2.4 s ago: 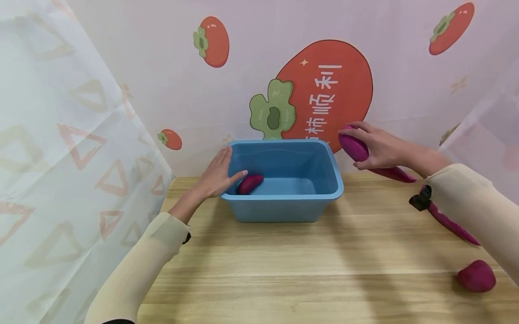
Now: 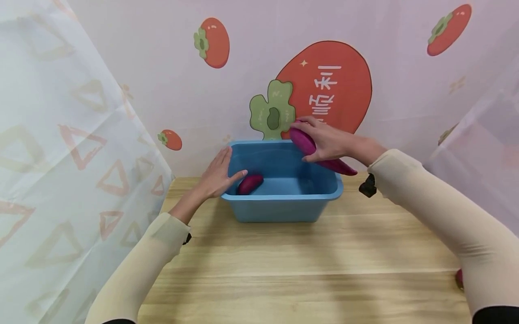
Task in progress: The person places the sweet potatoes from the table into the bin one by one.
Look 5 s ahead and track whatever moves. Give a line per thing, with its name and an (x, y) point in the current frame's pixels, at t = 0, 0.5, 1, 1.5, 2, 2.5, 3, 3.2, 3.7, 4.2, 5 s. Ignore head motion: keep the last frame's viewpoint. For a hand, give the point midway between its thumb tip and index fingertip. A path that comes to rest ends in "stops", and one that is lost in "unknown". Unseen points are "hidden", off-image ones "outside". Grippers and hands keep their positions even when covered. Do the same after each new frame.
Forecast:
long curved purple sweet potato: (319, 155) (309, 158) (302, 160) (287, 180) stops
right hand: (298, 144) (287, 147) (281, 150) (277, 151) (279, 150) (286, 150) (299, 152) (305, 153) (322, 160) (339, 169) (370, 191)

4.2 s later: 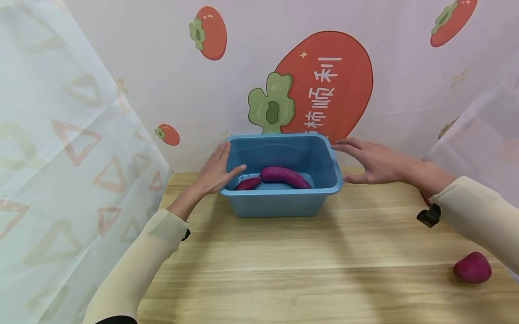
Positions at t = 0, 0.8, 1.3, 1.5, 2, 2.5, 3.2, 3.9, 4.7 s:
right hand: (339, 165) (371, 187) (385, 201) (390, 207) (403, 220) (418, 232) (430, 247) (445, 258) (455, 268)

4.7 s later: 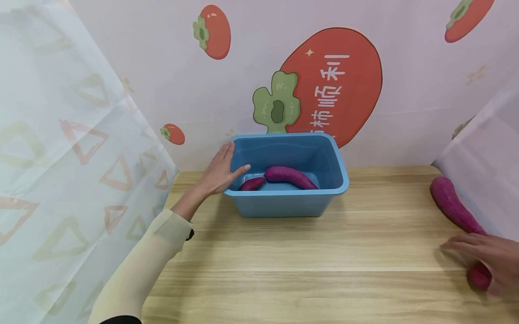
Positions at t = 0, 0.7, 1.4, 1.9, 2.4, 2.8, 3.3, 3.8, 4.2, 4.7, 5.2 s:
short plump purple sweet potato: (483, 276) (482, 276) (477, 272) (471, 265) (460, 250) (449, 237) (437, 227) (424, 216) (417, 207) (406, 194) (396, 179)
right hand: (467, 275) (469, 279) (472, 279) (467, 274) (452, 256) (441, 242) (428, 233) (412, 223) (406, 215) (395, 202) (385, 188)

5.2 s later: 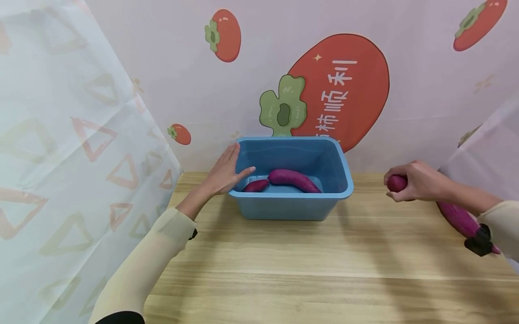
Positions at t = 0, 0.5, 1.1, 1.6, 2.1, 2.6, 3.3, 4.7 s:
short plump purple sweet potato: (401, 184) (392, 175) (381, 165) (372, 155) (360, 150) (343, 146) (323, 142) hidden
right hand: (390, 193) (380, 184) (369, 174) (359, 164) (345, 155) (330, 154) (314, 152) (302, 147)

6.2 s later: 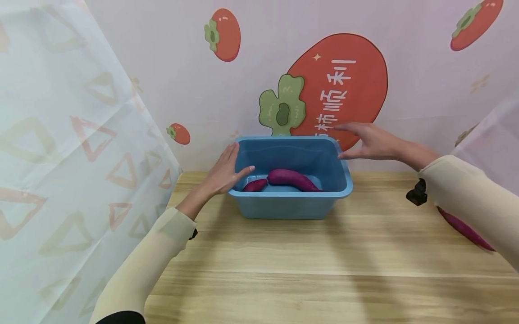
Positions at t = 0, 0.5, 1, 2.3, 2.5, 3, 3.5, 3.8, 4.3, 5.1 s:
right hand: (338, 143) (358, 146) (373, 149) (402, 159) (406, 161) (415, 165) (425, 172) (429, 175) (434, 181) (441, 193)

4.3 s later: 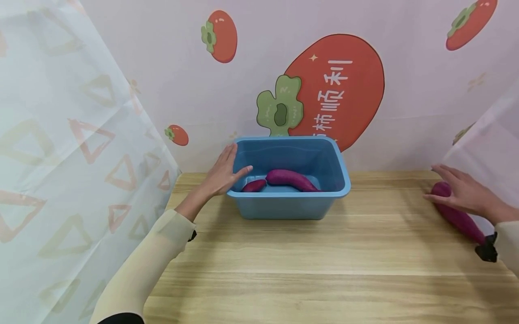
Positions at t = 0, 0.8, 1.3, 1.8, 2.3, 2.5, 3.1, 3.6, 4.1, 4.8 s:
long tapered purple sweet potato: (458, 215) (458, 215) (458, 215) (456, 214) (453, 215) (451, 215) (449, 215) (448, 216) (446, 212) (441, 202)
right hand: (432, 180) (439, 192) (437, 196) (438, 198) (432, 199) (430, 200) (434, 203) (434, 204) (430, 201) (426, 192)

